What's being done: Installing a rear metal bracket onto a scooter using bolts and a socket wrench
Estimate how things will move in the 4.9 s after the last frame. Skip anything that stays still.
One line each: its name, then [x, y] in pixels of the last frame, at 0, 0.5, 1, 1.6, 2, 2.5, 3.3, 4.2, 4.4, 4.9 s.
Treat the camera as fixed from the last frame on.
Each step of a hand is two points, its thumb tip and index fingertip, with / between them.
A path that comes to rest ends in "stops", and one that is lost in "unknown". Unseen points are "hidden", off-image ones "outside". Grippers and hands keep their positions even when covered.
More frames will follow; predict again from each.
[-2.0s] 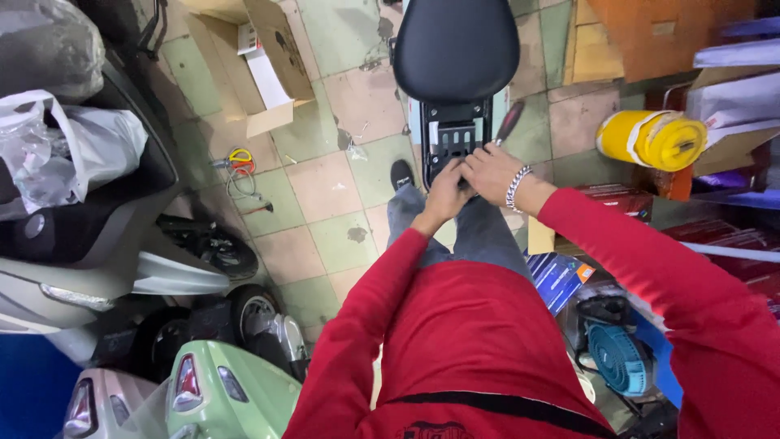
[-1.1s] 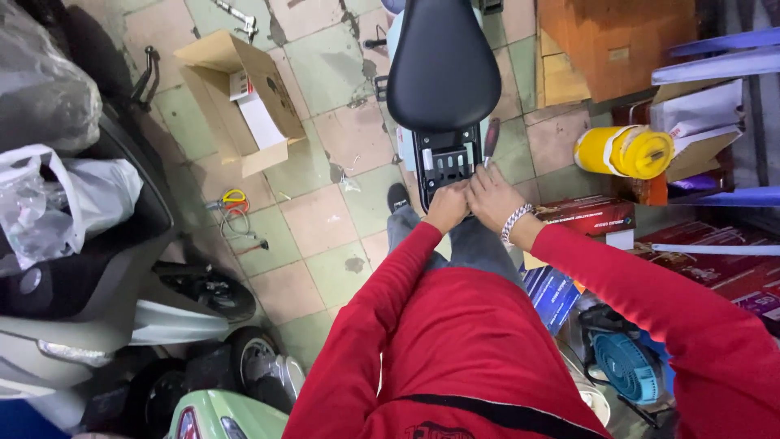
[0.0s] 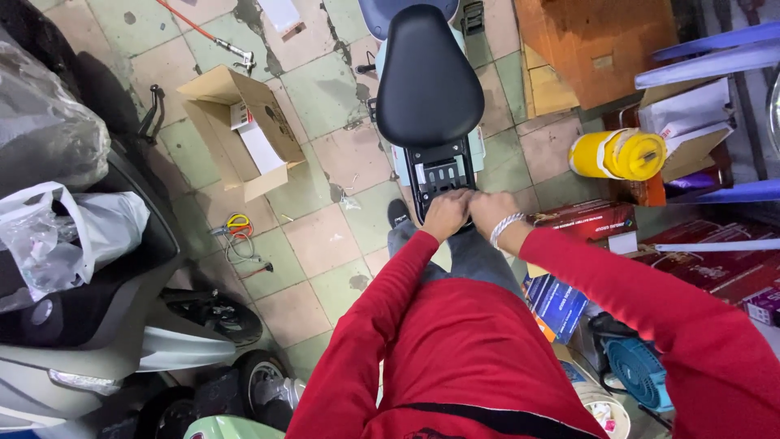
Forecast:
ratchet socket wrench with red-black handle: [487, 204] [475, 166] [507, 183] [492, 194] [462, 224] [506, 186] [474, 210] [466, 217] [493, 189] [482, 216]
right hand: [474, 211]/[480, 208] [469, 201]/[469, 198] [479, 202]/[479, 206] [499, 196]/[503, 193] [457, 215]/[449, 239] [474, 210]/[474, 203] [456, 217]/[465, 214] [456, 204]/[470, 214] [476, 216]/[480, 212] [464, 217]/[469, 220]

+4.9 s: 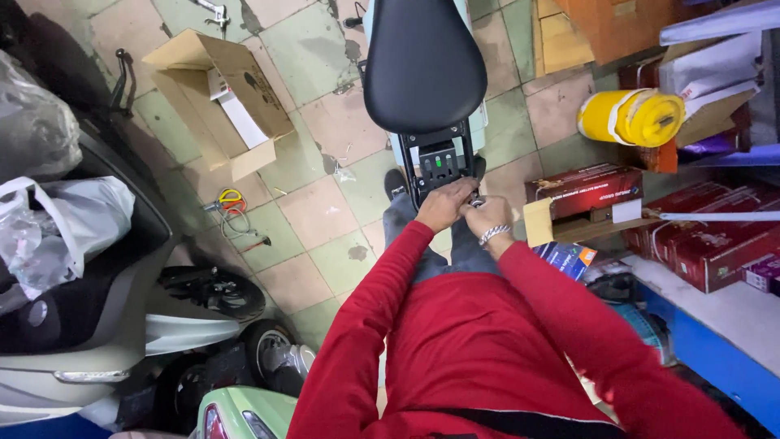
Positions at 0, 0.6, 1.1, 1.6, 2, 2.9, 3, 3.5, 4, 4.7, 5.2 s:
ratchet socket wrench with red-black handle: [481, 207] [503, 133] [496, 97] [477, 117] [482, 98] [493, 98] [499, 131] [505, 137] [503, 132] [501, 131] [496, 127]
left hand: [472, 197]/[477, 186] [471, 141]/[474, 127] [451, 132]/[455, 124] [460, 138]/[462, 131] [470, 141]/[470, 131] [464, 140]/[464, 138] [463, 139]/[468, 132] [412, 182]/[409, 180] [407, 191]/[407, 191] stops
right hand: [462, 210]/[468, 211] [483, 147]/[483, 131] [469, 130]/[460, 112] [470, 138]/[472, 130] [477, 138]/[470, 130] [472, 144]/[466, 127] [481, 146]/[477, 129] [472, 157]/[475, 138] [456, 153]/[474, 139] [447, 147]/[475, 136] [442, 149]/[472, 135]

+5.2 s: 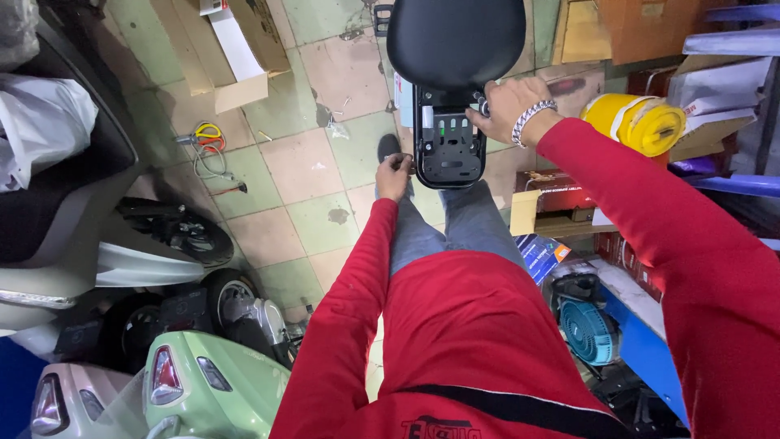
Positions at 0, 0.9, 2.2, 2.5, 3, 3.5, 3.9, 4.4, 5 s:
ratchet socket wrench with red-black handle: [526, 98] [507, 141] [501, 181] [485, 188] [495, 181] [487, 182] [507, 170] [506, 161] [542, 147]
left hand: [409, 156]/[411, 157] [487, 147]/[485, 150] [475, 161]/[484, 156] [473, 161]/[482, 155] [483, 166]/[487, 157] [483, 164]/[488, 154] [482, 163]/[489, 152] [486, 162]/[488, 151] [438, 132]/[424, 120]
right hand: [465, 110]/[499, 103] [484, 146]/[498, 160] [483, 180]/[484, 181] [474, 158]/[474, 170] [477, 169]/[488, 175] [475, 167]/[483, 177] [479, 177]/[486, 179] [489, 172]/[494, 172] [522, 153]/[531, 157]

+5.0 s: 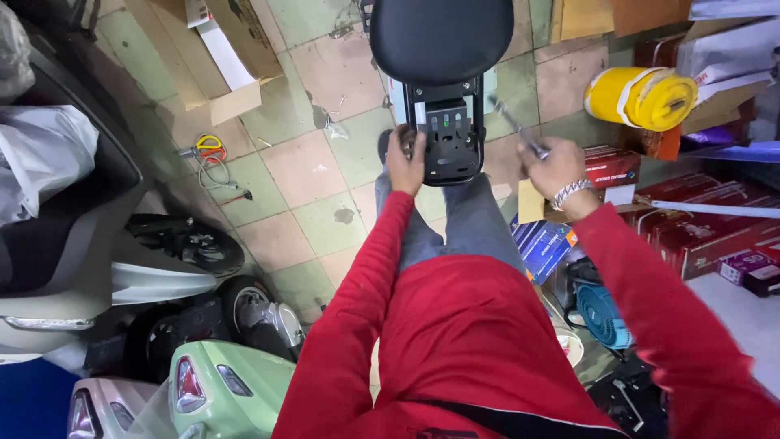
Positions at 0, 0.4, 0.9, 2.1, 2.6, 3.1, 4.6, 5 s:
ratchet socket wrench with red-black handle: [531, 143] [493, 155] [505, 150] [477, 99] [475, 92] [502, 100] [490, 174] [480, 191]
left hand: [426, 134]/[411, 123] [435, 110]/[438, 120] [436, 116]/[437, 131] [437, 124]/[430, 120] [437, 124]/[432, 125] [433, 119]/[434, 123] [439, 160]/[435, 149] [470, 162]/[477, 149]
right hand: [511, 150]/[522, 153] [475, 159]/[485, 167] [493, 148]/[500, 160] [471, 117]/[482, 111] [478, 115]/[489, 115] [500, 125]/[517, 126] [481, 176]/[491, 177] [470, 168]/[477, 152]

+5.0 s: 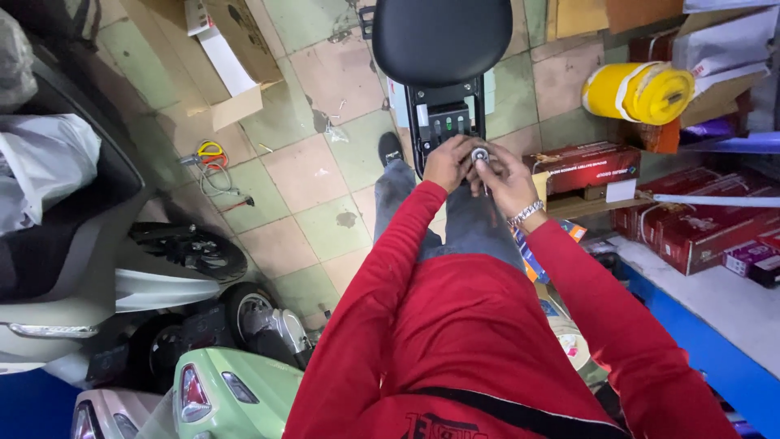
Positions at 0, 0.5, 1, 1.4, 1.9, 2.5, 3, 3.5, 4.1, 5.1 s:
ratchet socket wrench with red-black handle: [485, 180] [482, 182] [493, 169] [509, 159] [516, 126] [509, 157] [517, 158] [492, 189] [541, 144] [496, 159]
left hand: [474, 154]/[481, 141] [474, 156]/[479, 144] [471, 156]/[474, 144] [478, 156]/[480, 147] [480, 158]/[481, 148] [433, 178]/[431, 177] [400, 200]/[399, 192] [406, 185]/[390, 183] [389, 178]/[384, 173] [435, 137]/[433, 133]
right hand: [475, 158]/[481, 141] [474, 167]/[480, 138] [480, 168]/[472, 141] [487, 169]/[489, 153] [484, 157]/[480, 147] [506, 160]/[505, 150] [517, 145]/[514, 149] [487, 143]/[485, 161] [528, 152]/[538, 150] [486, 165]/[503, 166]

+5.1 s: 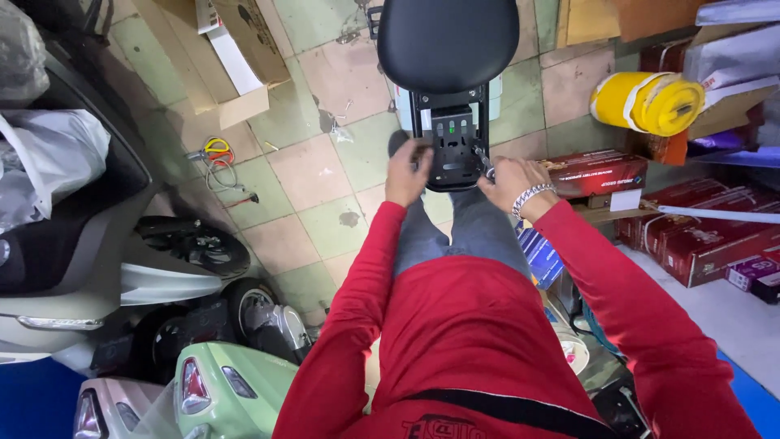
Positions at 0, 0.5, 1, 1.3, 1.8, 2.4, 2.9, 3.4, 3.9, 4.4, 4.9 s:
ratchet socket wrench with red-black handle: [492, 174] [507, 174] [518, 160] [499, 130] [493, 124] [498, 182] [523, 131] [501, 183] [518, 134] [532, 67] [488, 60]
left hand: [432, 150]/[430, 145] [480, 164]/[485, 157] [481, 166]/[483, 160] [480, 165]/[485, 157] [483, 163]/[484, 159] [484, 168]/[490, 155] [489, 163]/[490, 153] [489, 175]/[493, 158] [494, 130]/[500, 109] [483, 100]/[485, 94] [483, 111]/[481, 109]
right hand: [481, 181]/[499, 181] [484, 186]/[490, 164] [483, 177]/[485, 165] [489, 172]/[484, 161] [479, 169]/[480, 156] [470, 182]/[488, 180] [494, 180]/[495, 163] [484, 181]/[487, 189] [504, 142]/[514, 124] [492, 106]/[489, 82] [487, 110]/[487, 109]

